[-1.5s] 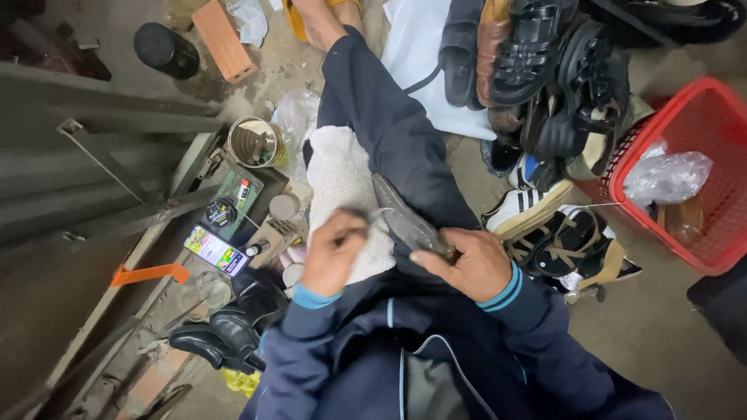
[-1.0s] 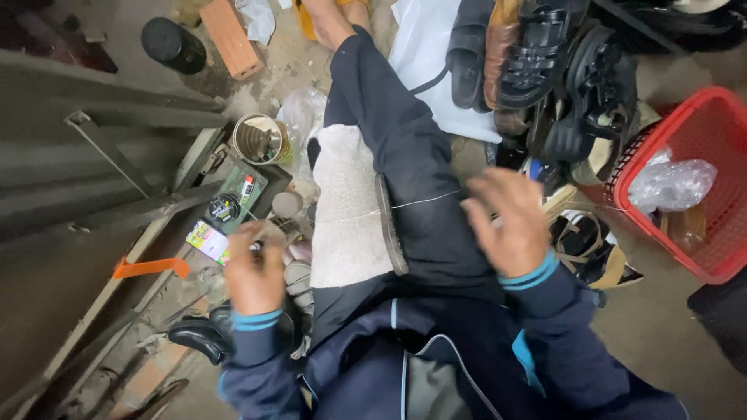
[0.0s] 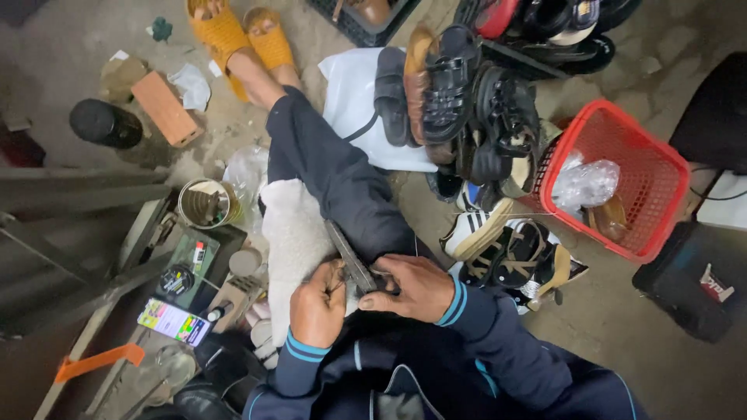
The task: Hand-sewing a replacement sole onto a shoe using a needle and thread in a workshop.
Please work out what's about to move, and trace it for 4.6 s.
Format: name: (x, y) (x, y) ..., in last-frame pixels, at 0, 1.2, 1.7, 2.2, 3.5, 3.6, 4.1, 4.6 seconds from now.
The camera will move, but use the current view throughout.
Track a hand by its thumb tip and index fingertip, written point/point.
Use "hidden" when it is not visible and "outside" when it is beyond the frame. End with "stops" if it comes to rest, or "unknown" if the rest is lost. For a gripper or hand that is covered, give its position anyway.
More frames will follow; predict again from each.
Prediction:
gray stitched shoe sole: (353, 261) (378, 247) (377, 247) (379, 248) (343, 277) stops
sewing awl needle: (338, 270) (365, 250) (367, 251) (364, 254) (327, 267) stops
white sewing thread: hidden (347, 246) (347, 246) (347, 246) (353, 270) (358, 273) (359, 271) (370, 280)
left hand: (338, 280)/(341, 263) (350, 279)/(360, 255) (356, 276)/(367, 256) (346, 280)/(363, 259) (323, 274)/(326, 277) stops
right hand: (362, 304)/(388, 288) (410, 257)/(402, 254) (408, 258)/(399, 258) (399, 264)/(400, 270) (358, 281)/(360, 277) (368, 285)/(365, 284) (357, 283)/(348, 256) (373, 305)/(375, 303)

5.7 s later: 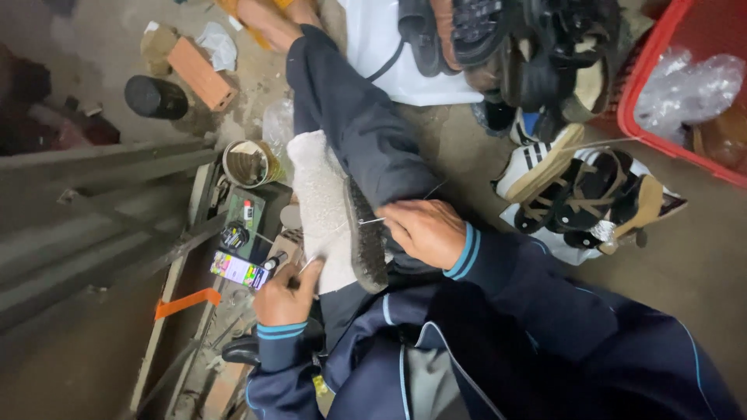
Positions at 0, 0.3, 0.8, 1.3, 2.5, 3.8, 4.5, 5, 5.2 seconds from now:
gray stitched shoe sole: (366, 236) (366, 236) (363, 231) (372, 225) (368, 234) (411, 188) (402, 199) (416, 220) (383, 282)
sewing awl needle: (296, 276) (313, 268) (328, 237) (340, 294) (240, 296) (389, 218) (363, 226) (350, 245) (341, 244)
white sewing thread: (369, 222) (377, 233) (347, 218) (374, 233) (406, 204) (435, 182) (444, 183) (450, 183) (450, 183)
left hand: (322, 267)/(302, 282) (333, 249)/(330, 268) (334, 237)/(331, 210) (363, 286)/(360, 300) (248, 287)/(234, 276) (376, 224)/(374, 220) (368, 245)/(363, 238) (356, 246)/(355, 235) (347, 242)/(345, 235)
right hand: (387, 220)/(377, 213) (397, 248)/(390, 249) (365, 289)/(360, 220) (378, 278)/(399, 244) (451, 178)/(456, 159) (451, 227)/(460, 217) (403, 219)/(420, 199) (449, 252)/(453, 261) (401, 324)/(407, 294)

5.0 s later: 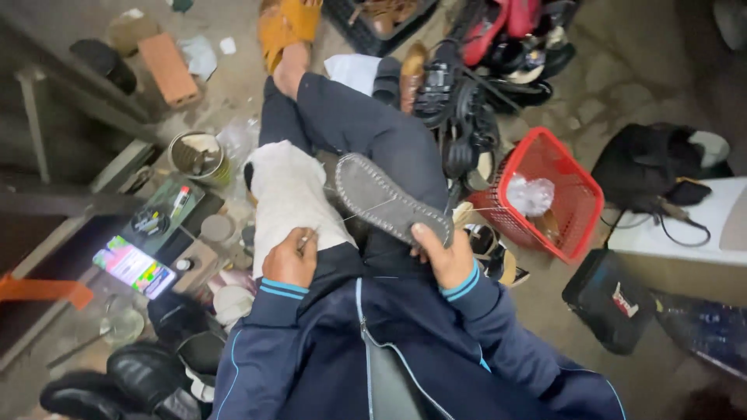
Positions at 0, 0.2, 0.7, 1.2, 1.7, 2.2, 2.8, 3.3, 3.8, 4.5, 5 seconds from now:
gray stitched shoe sole: (391, 203) (366, 239) (350, 264) (353, 225) (395, 186) (422, 190) (387, 175) (380, 194) (387, 190) (392, 185) (369, 188)
sewing awl needle: (305, 240) (295, 238) (294, 243) (274, 237) (336, 155) (328, 170) (321, 184) (395, 183) (402, 178) (398, 178) (355, 188)
left hand: (313, 240)/(310, 233) (304, 235)/(299, 232) (298, 238)/(300, 235) (289, 229)/(284, 224) (333, 153)/(331, 154) unknown
right hand: (417, 227)/(416, 240) (383, 270)/(388, 249) (363, 295)/(367, 268) (372, 248)/(366, 230) (421, 214)/(408, 214) (453, 217)/(425, 197) (413, 182)/(404, 180) (417, 206)/(405, 206) (424, 206)/(412, 209) (424, 204)/(414, 197) (372, 212)/(381, 191)

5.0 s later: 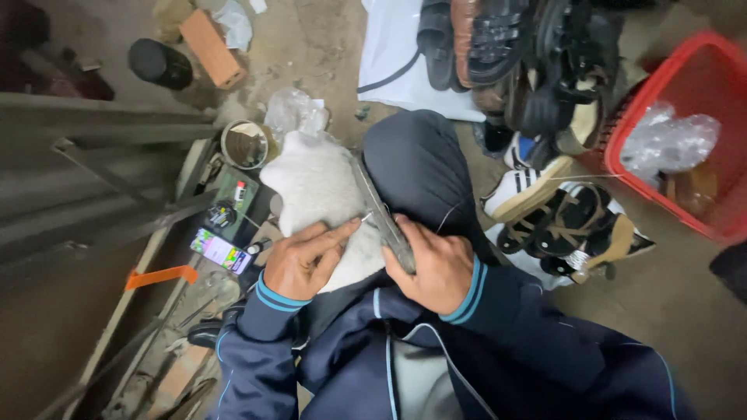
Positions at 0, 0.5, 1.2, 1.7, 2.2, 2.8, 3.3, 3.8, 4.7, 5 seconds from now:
gray stitched shoe sole: (382, 216) (373, 216) (367, 217) (367, 216) (373, 212) (358, 215) (388, 210) (390, 212) (372, 213) (384, 211)
sewing awl needle: (364, 218) (365, 213) (354, 211) (358, 210) (284, 251) (341, 218) (357, 220) (341, 230) (356, 242) (372, 238)
white sewing thread: (448, 216) (448, 216) (378, 232) (377, 213) (345, 218) (351, 207) (363, 213) (366, 205) (387, 221) (422, 240)
left hand: (336, 240)/(355, 222) (341, 232)/(362, 213) (346, 218)/(350, 212) (352, 221)/(354, 218) (308, 250)/(278, 269) (348, 226)/(344, 203) (351, 223)/(343, 247) (355, 226)/(355, 225) (360, 233)/(365, 223) (378, 226)/(381, 215)
right hand: (381, 251)/(397, 218) (362, 283)/(388, 218) (406, 248)/(383, 245) (388, 213)/(375, 200) (398, 216)/(383, 198) (354, 272)/(358, 209) (405, 236)/(445, 241) (402, 237)/(436, 248) (391, 273)/(399, 209) (411, 264)/(418, 231)

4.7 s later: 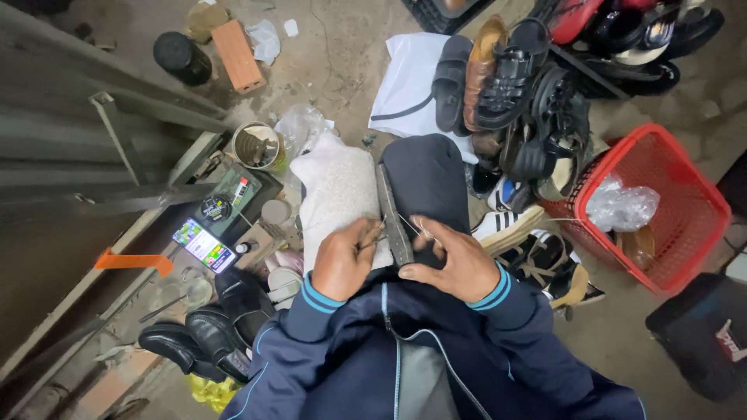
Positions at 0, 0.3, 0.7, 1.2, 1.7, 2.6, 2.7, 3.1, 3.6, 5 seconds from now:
gray stitched shoe sole: (392, 217) (403, 217) (421, 210) (421, 207) (418, 209) (391, 217) stops
sewing awl needle: (371, 243) (384, 242) (393, 210) (416, 212) (411, 215) (381, 216) (379, 214) (380, 217) (381, 220) (375, 256)
white sewing thread: (407, 225) (436, 246) (404, 210) (404, 210) (404, 210) (414, 220) (429, 209) (405, 223) (403, 223) (419, 240)
left hand: (377, 235)/(382, 227) (393, 232)/(395, 223) (379, 231)/(390, 212) (401, 235)/(413, 220) (388, 237)/(405, 222) (363, 221)/(375, 221) (360, 224)/(370, 222) (375, 221)/(372, 227) (381, 226)/(372, 232) (384, 250)/(376, 268)
right hand: (403, 274)/(415, 219) (422, 268)/(430, 240) (443, 231)/(445, 221) (445, 226)/(442, 224) (438, 229)/(443, 223) (429, 238)/(431, 233) (471, 211)/(483, 217) (415, 230)/(410, 227) (410, 232)/(397, 205) (393, 271)/(414, 240)

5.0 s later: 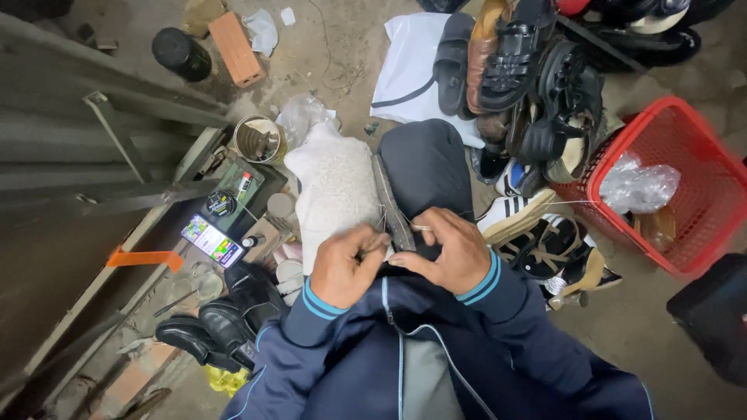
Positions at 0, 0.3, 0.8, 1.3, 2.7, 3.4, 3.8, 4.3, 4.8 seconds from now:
gray stitched shoe sole: (392, 205) (401, 205) (394, 207) (391, 205) (415, 195) (405, 200) (383, 203) stops
sewing awl needle: (373, 245) (383, 209) (279, 235) (374, 224) (409, 201) (403, 209) (377, 203) stops
white sewing thread: (418, 228) (383, 197) (428, 207) (417, 218) (395, 202) (395, 202) (416, 198) (406, 215) (395, 209)
left hand: (383, 239)/(375, 257) (381, 210)/(376, 206) (265, 248)/(271, 241) (372, 229)/(378, 215) (387, 226)/(406, 210) (386, 217)/(402, 214) (346, 215)/(373, 203) (372, 208)/(372, 212) (373, 209)/(371, 217)
right hand: (392, 260)/(413, 228) (410, 247)/(429, 232) (463, 212)/(472, 231) (397, 261)/(408, 204) (443, 219)/(446, 209) (417, 233)/(431, 220) (443, 198)/(448, 208) (422, 223)/(413, 227) (408, 216)/(394, 197)

